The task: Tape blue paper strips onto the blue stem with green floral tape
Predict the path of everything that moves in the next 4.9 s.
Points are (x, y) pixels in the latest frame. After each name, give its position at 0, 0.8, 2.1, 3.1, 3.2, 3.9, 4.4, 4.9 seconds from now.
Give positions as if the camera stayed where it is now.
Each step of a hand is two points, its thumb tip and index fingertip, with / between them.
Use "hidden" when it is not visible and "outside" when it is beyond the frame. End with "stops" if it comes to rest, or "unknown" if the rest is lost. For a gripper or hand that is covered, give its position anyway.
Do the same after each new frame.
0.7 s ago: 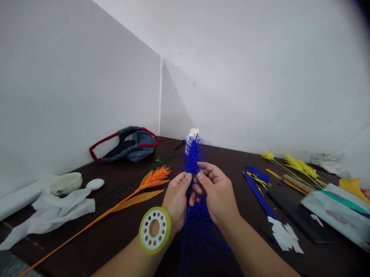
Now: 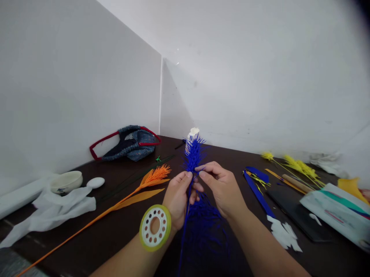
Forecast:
blue paper flower stem: (193, 159) (195, 160) (206, 166) (201, 163) (199, 163) (181, 148) (193, 155) (190, 155)
yellow-green tape roll with white core: (154, 227) (154, 227) (199, 214) (205, 214) (206, 218) (191, 229) (161, 235) (157, 227)
left hand: (192, 171)/(198, 180) (193, 173)/(197, 183) (199, 176)/(200, 191) (194, 174)/(196, 183) (193, 173)/(195, 183) (180, 164)/(180, 174) (190, 171)/(189, 181) (189, 169)/(191, 178)
right hand: (200, 172)/(197, 172) (199, 173)/(195, 170) (201, 181)/(204, 189) (200, 184)/(202, 184) (199, 185)/(201, 186) (190, 213)/(193, 208) (169, 242)/(170, 225) (168, 246)/(163, 221)

